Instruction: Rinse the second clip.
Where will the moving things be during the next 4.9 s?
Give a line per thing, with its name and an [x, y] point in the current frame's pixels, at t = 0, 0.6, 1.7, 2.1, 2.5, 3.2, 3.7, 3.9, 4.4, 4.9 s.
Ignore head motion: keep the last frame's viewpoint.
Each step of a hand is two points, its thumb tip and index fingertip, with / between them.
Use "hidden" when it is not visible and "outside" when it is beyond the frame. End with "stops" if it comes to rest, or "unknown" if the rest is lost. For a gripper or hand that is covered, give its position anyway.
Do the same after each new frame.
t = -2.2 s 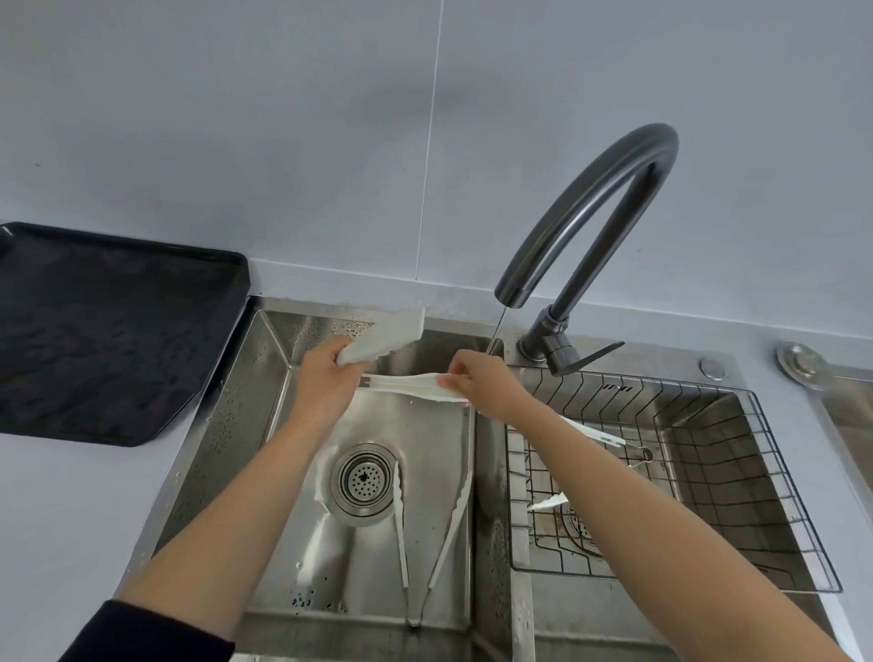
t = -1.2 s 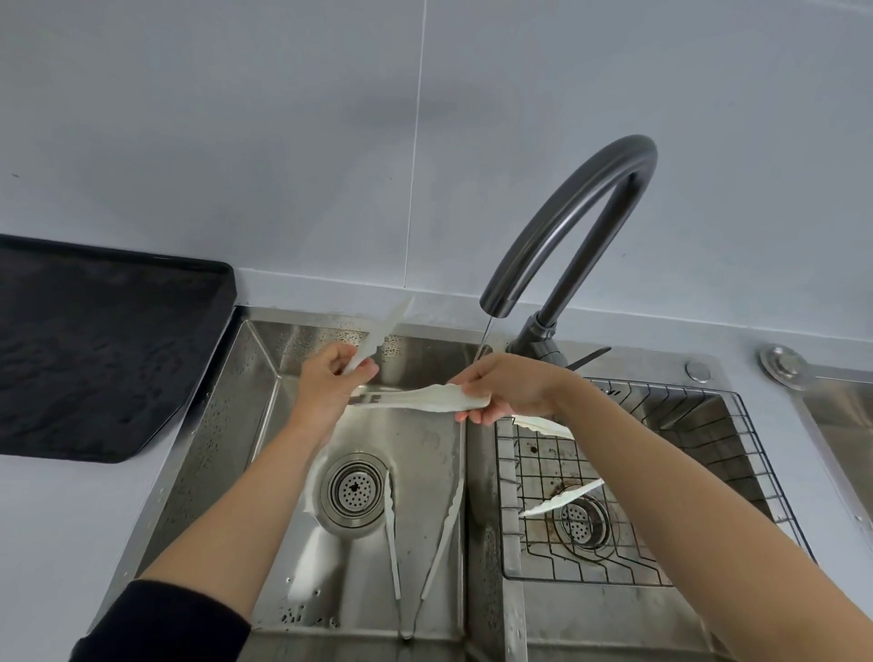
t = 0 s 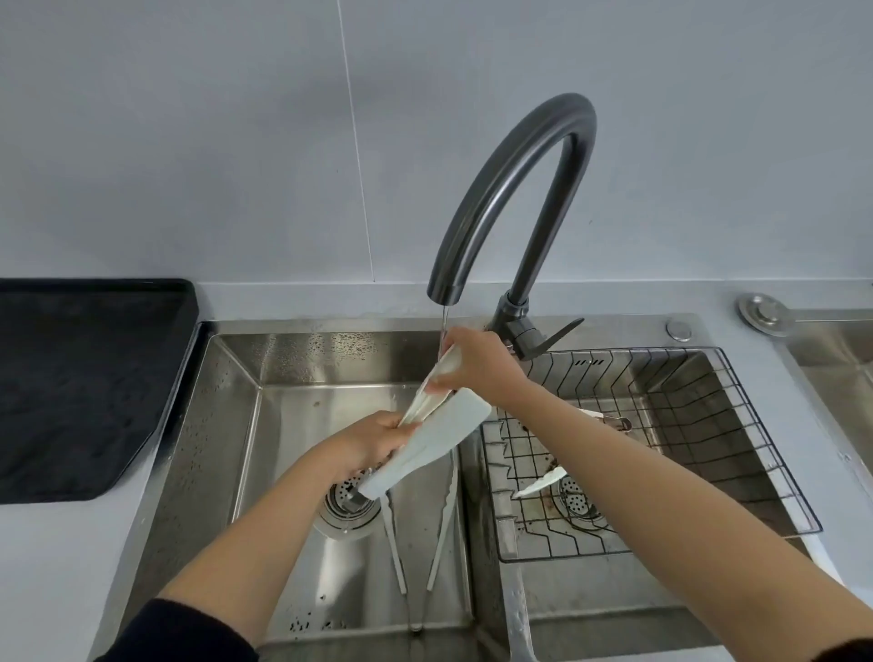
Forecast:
white tongs with metal hinge: [424, 431] [372, 394] [357, 353] [361, 342] [343, 339] [344, 364] [391, 503] [388, 520] [391, 544] [401, 557]
left hand: [418, 430]/[425, 442] [307, 385]/[337, 401] [352, 350]/[372, 348] [361, 332]/[382, 341] [348, 328]/[366, 332] [317, 356]/[330, 387] [395, 501]/[391, 448] [362, 556]/[373, 487] [374, 568]/[378, 531] [396, 512]/[391, 485]
right hand: [425, 382]/[440, 356] [443, 378]/[427, 383] [375, 369]/[395, 380] [416, 372]/[400, 371] [422, 386]/[386, 349] [455, 350]/[433, 383] [411, 504]/[407, 503] [408, 527]/[413, 497] [410, 550]/[412, 536] [406, 525]/[422, 513]

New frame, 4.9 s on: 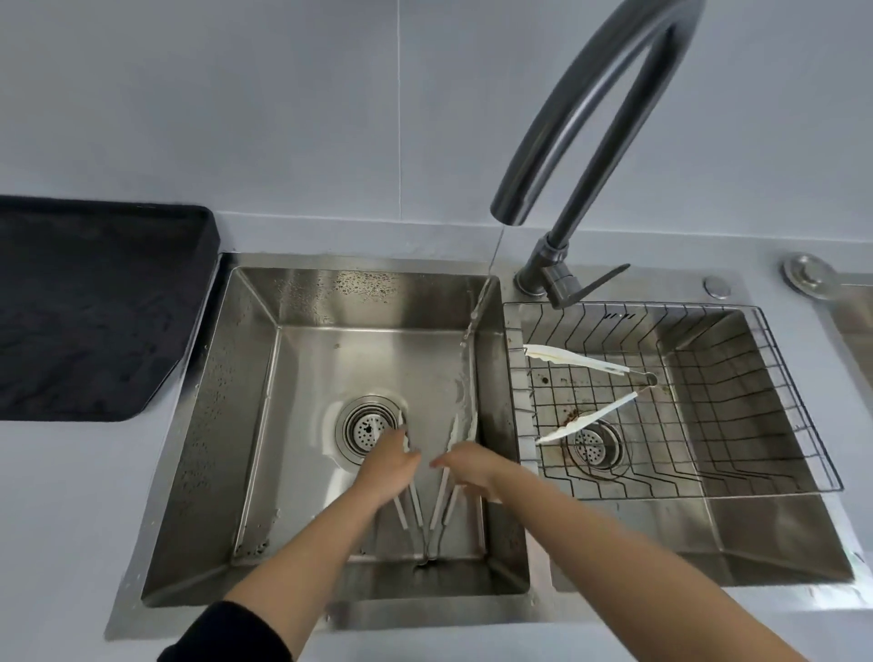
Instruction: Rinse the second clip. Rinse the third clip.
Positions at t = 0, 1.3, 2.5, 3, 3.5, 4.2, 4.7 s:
white tongs with metal hinge: [592, 389] [620, 387] [466, 335] [469, 334] [486, 362] [494, 390] [489, 383]
left hand: [418, 451]/[412, 426] [540, 416]/[521, 365] [441, 369]/[458, 314] [450, 374]/[474, 310] [456, 377]/[480, 314] [451, 373]/[465, 305] [447, 360]/[470, 307]
right hand: [427, 464]/[441, 455] [630, 414]/[616, 352] [465, 343]/[461, 354] [465, 335]/[464, 360] [487, 371]/[483, 387] [494, 390]/[489, 410] [496, 392]/[497, 413]

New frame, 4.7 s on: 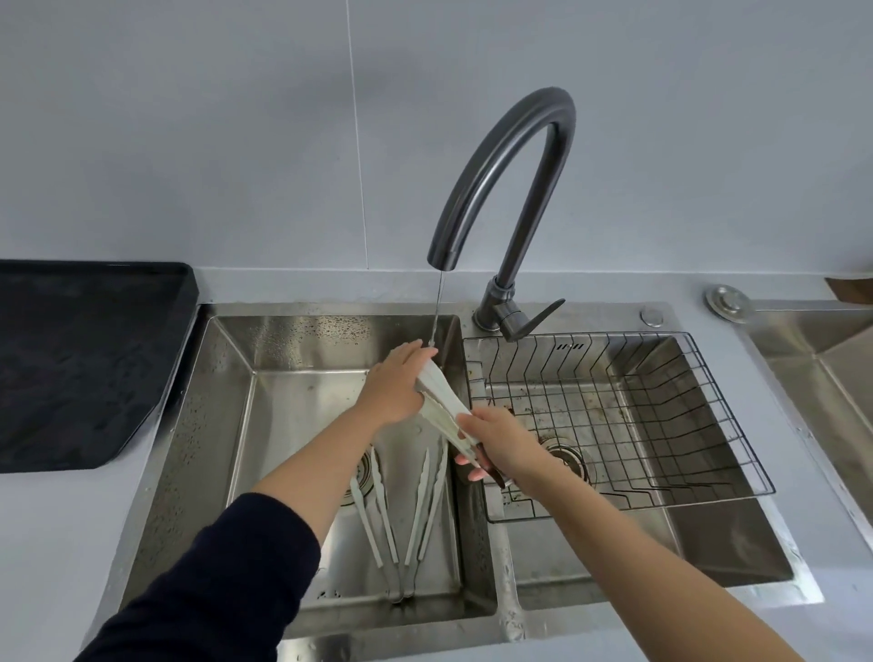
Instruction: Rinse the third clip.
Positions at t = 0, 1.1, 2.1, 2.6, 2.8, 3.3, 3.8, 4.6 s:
white tongs with metal hinge: [446, 408] [405, 373] [418, 388] [406, 405] [395, 410] [390, 421] [362, 395] [378, 364]
left hand: [413, 393]/[432, 343] [411, 362]/[413, 362] [437, 387]/[443, 376] [415, 401]/[426, 401] [402, 410]/[414, 402] [399, 419]/[406, 412] [381, 405]/[391, 373] [366, 416]/[380, 389]
right hand: [456, 418]/[457, 437] [434, 410]/[413, 424] [411, 369]/[419, 372] [422, 341]/[422, 378] [414, 348]/[409, 382] [411, 334]/[421, 368] [390, 361]/[412, 356] [410, 356]/[419, 332]

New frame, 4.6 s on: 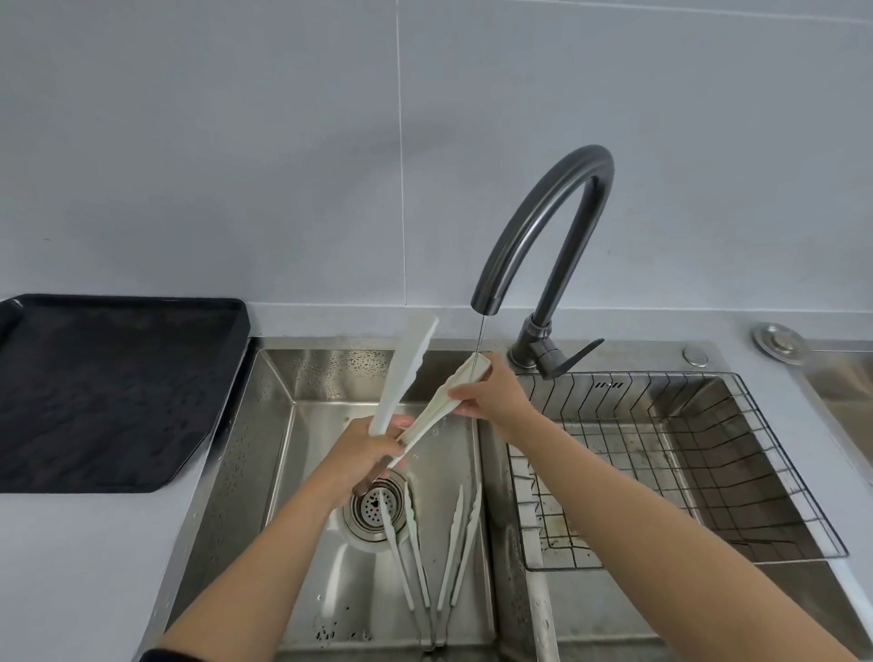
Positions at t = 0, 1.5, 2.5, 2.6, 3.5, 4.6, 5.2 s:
white tongs with metal hinge: [416, 400] [415, 387] [426, 419] [445, 427] [416, 438] [403, 417] [412, 411]
left hand: [404, 452]/[418, 425] [370, 419]/[398, 400] [392, 410]/[397, 422] [415, 417]/[418, 431] [391, 435]/[398, 450] [372, 413]/[383, 420] [383, 407]/[382, 394]
right hand: [447, 393]/[456, 369] [433, 399]/[456, 381] [470, 378]/[469, 363] [471, 374]/[478, 334] [472, 387]/[454, 385] [457, 349]/[445, 342] [462, 391]/[462, 388]

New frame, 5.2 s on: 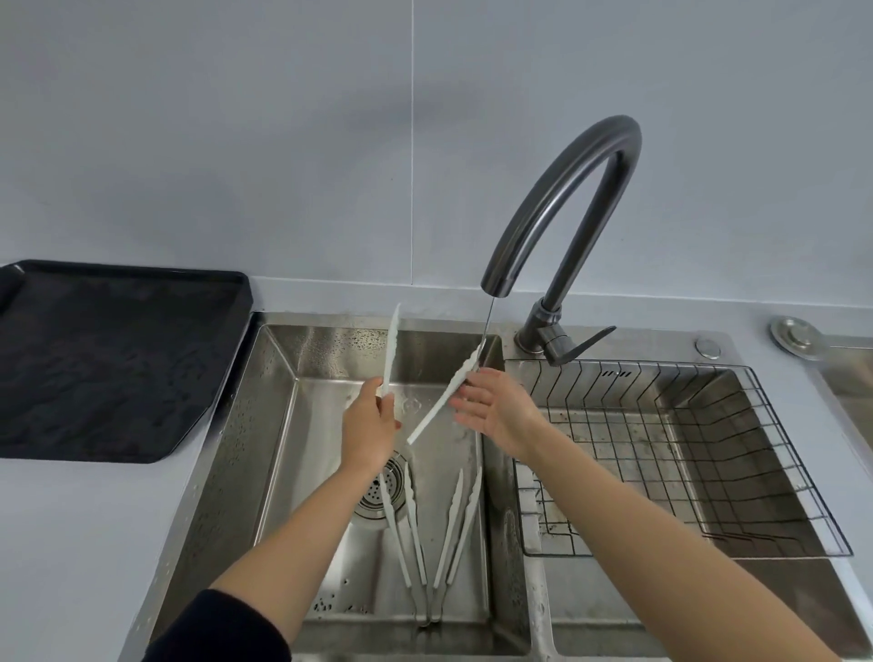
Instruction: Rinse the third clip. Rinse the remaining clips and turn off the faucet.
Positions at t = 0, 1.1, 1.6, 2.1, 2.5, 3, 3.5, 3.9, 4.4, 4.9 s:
white tongs with metal hinge: [423, 539] [423, 539] [418, 537] [421, 533] [428, 534] [422, 476] [418, 410] [433, 420] [429, 423] [510, 415]
white tongs with metal hinge: [415, 393] [401, 538] [406, 536] [417, 536] [425, 537] [418, 478] [411, 409] [425, 418] [418, 420] [498, 413]
white tongs with metal hinge: [441, 532] [441, 532] [436, 531] [433, 531] [437, 532] [432, 475] [429, 408] [444, 418] [440, 421] [518, 415]
left hand: [385, 388]/[385, 374] [388, 557]/[396, 556] [388, 532]/[371, 534] [409, 549]/[402, 535] [421, 551]/[406, 532] [422, 496]/[418, 473] [412, 428]/[404, 404] [425, 439]/[417, 409] [423, 441]/[418, 411] [480, 377]/[479, 357]
right hand: [467, 374]/[466, 371] [418, 538]/[428, 509] [438, 524]/[469, 517] [423, 544]/[472, 528] [431, 543]/[449, 538] [422, 494]/[424, 477] [439, 380]/[438, 365] [468, 330]/[455, 368] [435, 384]/[451, 366] [525, 373]/[539, 363]

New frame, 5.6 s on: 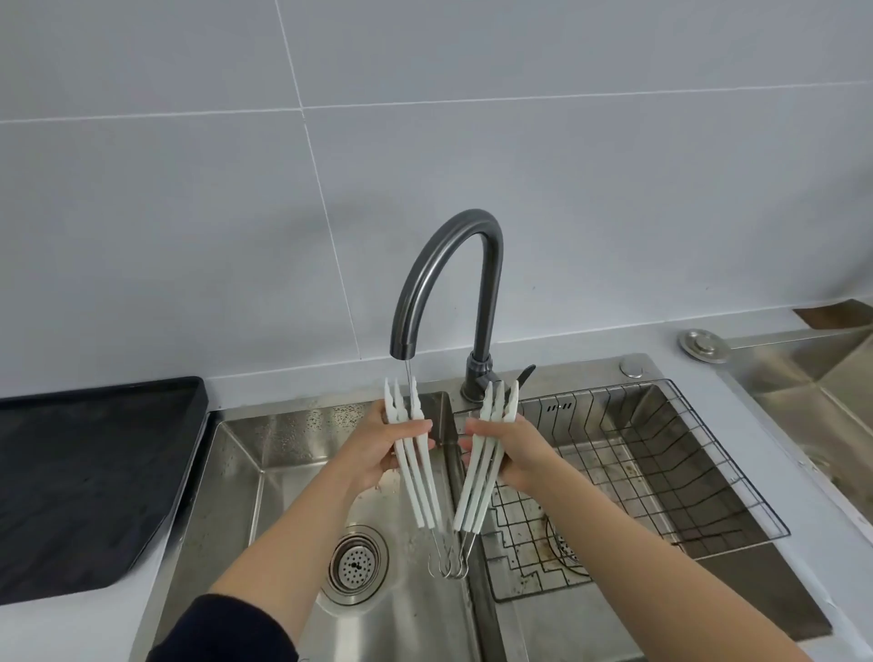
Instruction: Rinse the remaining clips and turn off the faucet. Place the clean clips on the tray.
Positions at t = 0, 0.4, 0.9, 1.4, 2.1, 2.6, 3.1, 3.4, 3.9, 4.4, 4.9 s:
white tongs with metal hinge: [449, 470] [451, 461] [466, 480] [410, 452] [393, 452] [388, 455] [362, 477] [337, 509] [323, 520] [244, 623] [248, 631]
white tongs with metal hinge: [439, 470] [443, 461] [457, 480] [403, 452] [386, 452] [381, 456] [355, 479] [329, 512] [315, 523] [236, 623] [240, 631]
white tongs with metal hinge: [458, 468] [461, 460] [475, 479] [418, 450] [401, 450] [396, 453] [371, 474] [346, 504] [331, 515] [252, 621] [256, 629]
dark metal faucet lever: [524, 375] [524, 375] [524, 375] [524, 375] [524, 375] [509, 388] [517, 376] stops
left hand: [432, 428]/[417, 407] [442, 412]/[423, 404] [424, 381]/[436, 414] [405, 425]/[400, 422] [379, 424]/[369, 414] [373, 428]/[360, 418] [343, 449]/[336, 441] [322, 480]/[325, 487] [312, 522]/[309, 519] [230, 610]/[224, 610] [232, 621]/[224, 618]
right hand: [461, 430]/[467, 417] [463, 423]/[466, 415] [475, 437]/[483, 421] [419, 405]/[422, 398] [542, 344]/[524, 368] [537, 319]/[494, 344] [389, 465]/[412, 437] [342, 528]/[340, 515] [324, 523]/[325, 520] [243, 617]/[241, 629] [248, 623]/[247, 637]

